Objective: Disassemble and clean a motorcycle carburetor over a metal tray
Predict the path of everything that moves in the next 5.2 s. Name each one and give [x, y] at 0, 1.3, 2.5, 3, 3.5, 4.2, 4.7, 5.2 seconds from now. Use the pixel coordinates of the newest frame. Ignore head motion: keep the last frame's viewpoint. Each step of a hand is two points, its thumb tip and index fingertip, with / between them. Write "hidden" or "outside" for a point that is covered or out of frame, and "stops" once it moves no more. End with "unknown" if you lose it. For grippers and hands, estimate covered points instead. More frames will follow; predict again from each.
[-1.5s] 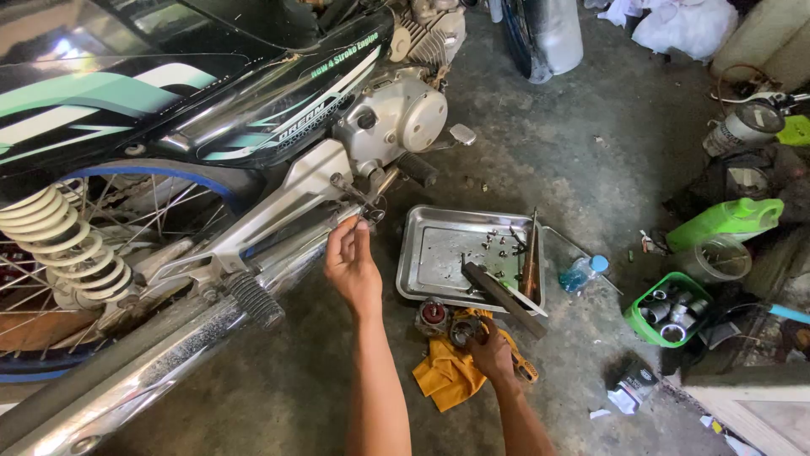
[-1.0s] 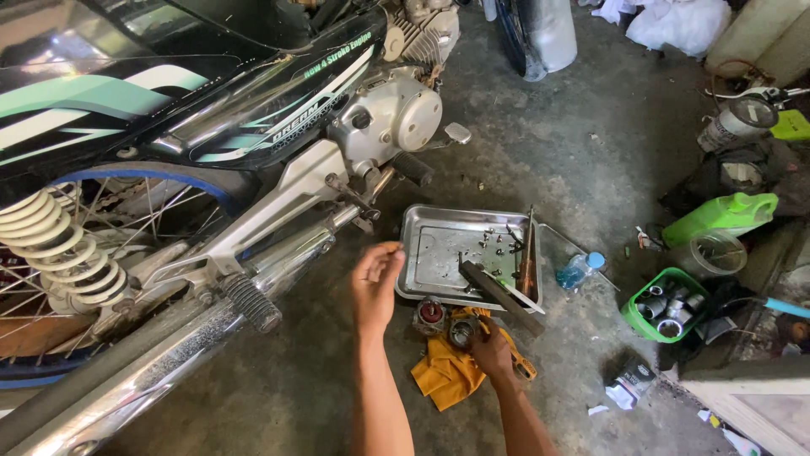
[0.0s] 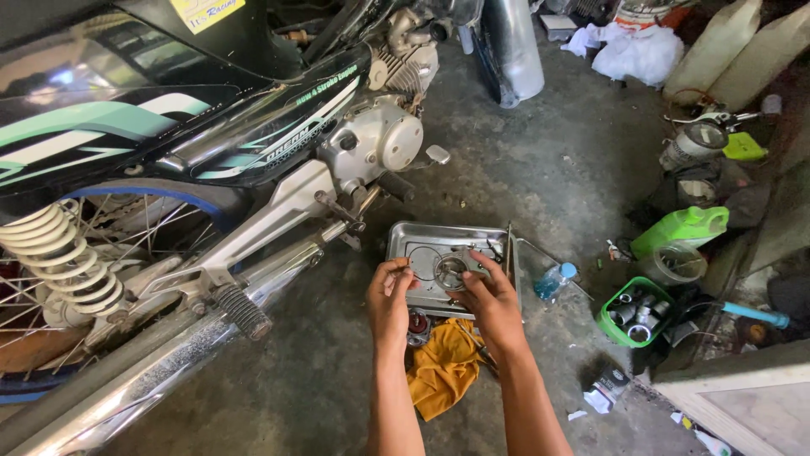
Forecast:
thin black rubber O-ring gasket: [424, 263] [450, 262] [440, 270] [439, 277] [443, 283] [442, 288] [440, 287] [450, 286]
metal carburetor float bowl: [453, 272] [453, 275] [441, 274] [441, 280] [444, 288] [443, 293] [441, 292] [451, 295]
left hand: [411, 272]/[409, 265] [440, 264]/[437, 255] [430, 275]/[427, 261] [417, 281]/[422, 260] [424, 282]/[431, 271] [432, 287]/[430, 274] [430, 286]/[428, 273] [443, 289]/[439, 278]
right hand: [468, 275]/[473, 253] [471, 262]/[466, 257] [455, 304]/[447, 287] [458, 311]/[446, 295] [462, 321]/[447, 305] [463, 322]/[449, 305] [465, 314]/[451, 296] [466, 292]/[467, 272]

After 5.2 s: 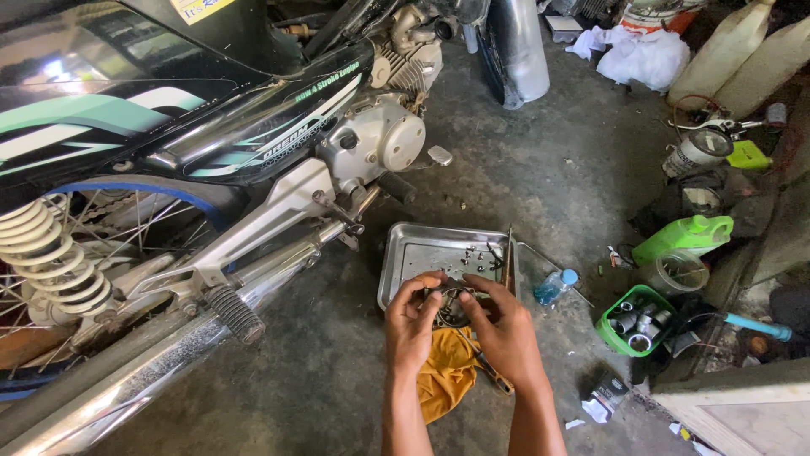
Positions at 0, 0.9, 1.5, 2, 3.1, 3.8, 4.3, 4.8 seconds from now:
thin black rubber O-ring gasket: [449, 295] [454, 292] [454, 294] [453, 292] [453, 294] [453, 284] [453, 270] [441, 273]
metal carburetor float bowl: [451, 304] [457, 303] [456, 303] [454, 302] [453, 301] [454, 291] [454, 275] [441, 277]
left hand: [442, 297]/[438, 286] [442, 300]/[438, 279] [449, 304]/[441, 286] [445, 301]/[433, 287] [448, 304]/[429, 275] [438, 284]/[418, 266] [440, 267]/[427, 256] [433, 263]/[427, 256]
right hand: [466, 301]/[467, 281] [471, 292]/[463, 284] [464, 296]/[463, 288] [468, 294]/[462, 286] [467, 291]/[468, 282] [469, 279]/[466, 272] [467, 263]/[459, 257] [457, 269]/[451, 258]

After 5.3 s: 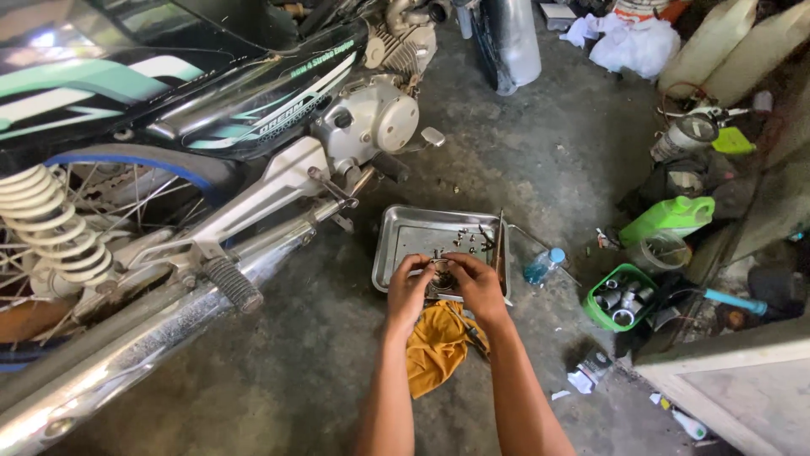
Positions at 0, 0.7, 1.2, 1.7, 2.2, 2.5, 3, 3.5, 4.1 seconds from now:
right hand: [450, 266]/[442, 256] [450, 265]/[449, 259] [453, 262]/[452, 258] [459, 265]/[454, 256] [457, 264]/[452, 252] [464, 264]/[458, 257] [458, 261]/[453, 251] stops

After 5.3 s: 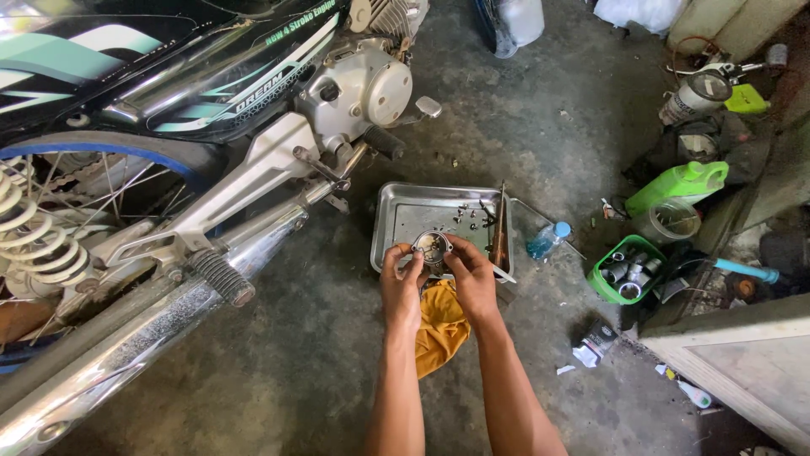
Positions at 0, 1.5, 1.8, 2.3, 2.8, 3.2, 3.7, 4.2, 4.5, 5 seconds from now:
thin black rubber O-ring gasket: [432, 247] [427, 244] [426, 243] [415, 247] [413, 247] [416, 252] [431, 248] hidden hidden hidden
metal carburetor float bowl: [432, 250] [427, 247] [426, 246] [415, 251] [413, 251] [416, 255] [431, 252] [450, 245] [455, 245] [458, 244]
carburetor body with red float: hidden [412, 292] [412, 292] [412, 292] [412, 292] [412, 292] [412, 292] [406, 288] [408, 286] [395, 282]
left hand: [421, 254]/[413, 251] [421, 261]/[408, 249] [428, 265]/[409, 245] [411, 264]/[394, 247] [406, 263]/[392, 244] [416, 268]/[395, 243] [408, 258]/[398, 243] [410, 284]/[390, 279] [427, 295]/[391, 279] [384, 282]/[381, 283]
right hand: [448, 257]/[444, 239] [435, 261]/[440, 232] [438, 262]/[443, 234] [432, 263]/[435, 241] [429, 262]/[431, 242] [423, 268]/[429, 247] [435, 262]/[442, 243] [462, 254]/[459, 243] [466, 252]/[463, 243] [471, 251]/[469, 244]

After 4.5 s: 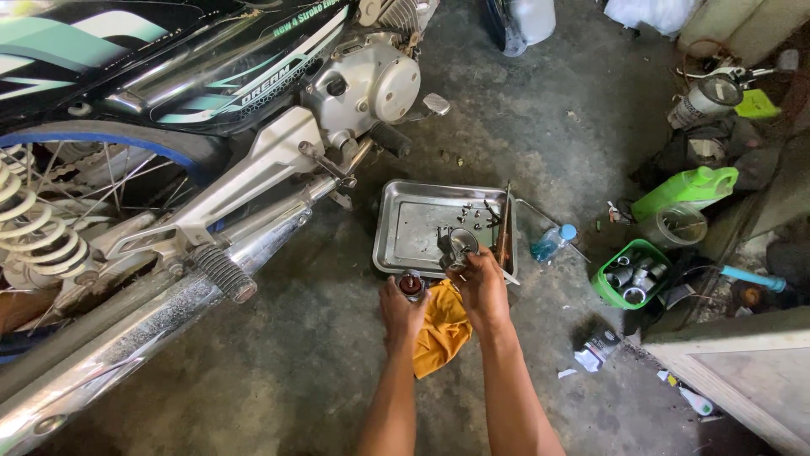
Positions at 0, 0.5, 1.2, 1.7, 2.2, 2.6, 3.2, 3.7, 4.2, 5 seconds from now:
carburetor body with red float: [410, 286] [398, 282] [387, 262] [394, 280] [391, 282] [403, 294] [403, 293] [399, 286] [404, 285] [404, 270]
left hand: [429, 296]/[393, 279] [386, 282]/[383, 283] [366, 259]/[368, 246] [366, 279]/[384, 228] [362, 277]/[371, 226] [378, 297]/[394, 230] [378, 287]/[398, 234] [380, 272]/[394, 236] [385, 249]/[399, 240] [381, 247]/[398, 259]

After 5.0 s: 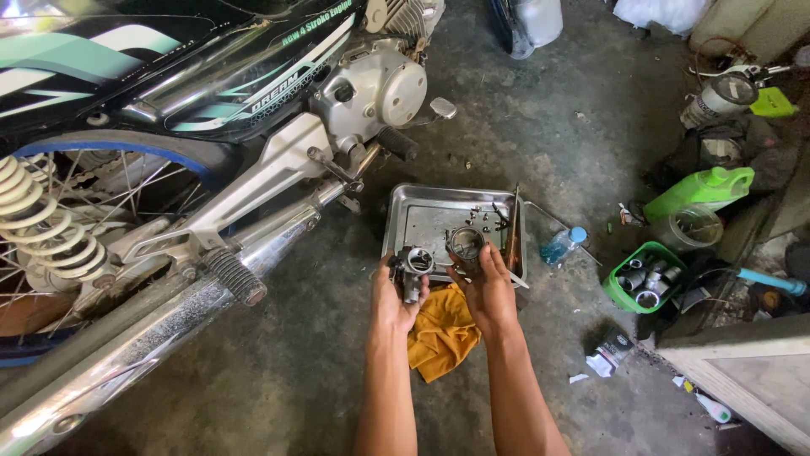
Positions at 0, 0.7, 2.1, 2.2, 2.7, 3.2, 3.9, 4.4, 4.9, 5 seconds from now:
metal carburetor float bowl: [464, 247] [465, 245] [465, 253] [461, 253] [455, 256] [454, 255] [444, 252] [441, 253] [446, 253] [448, 252]
carburetor body with red float: [411, 270] [423, 262] [420, 269] [421, 269] [431, 273] [431, 273] [420, 269] [416, 268] [418, 262] [420, 261]
left hand: [389, 246]/[406, 259] [403, 250]/[412, 257] [404, 258]/[415, 243] [408, 260]/[416, 244] [419, 259]/[422, 246] [421, 258]/[424, 250] [403, 257]/[411, 248] [398, 252]/[416, 251] [387, 242]/[419, 252] [390, 239]/[420, 249]
right hand: [491, 249]/[482, 238] [482, 253]/[485, 249] [461, 252]/[461, 250] [459, 255]/[459, 250] [449, 262]/[450, 248] [448, 260]/[449, 248] [435, 268]/[447, 226] [438, 272]/[448, 234] [454, 259]/[454, 240] [458, 257]/[458, 242]

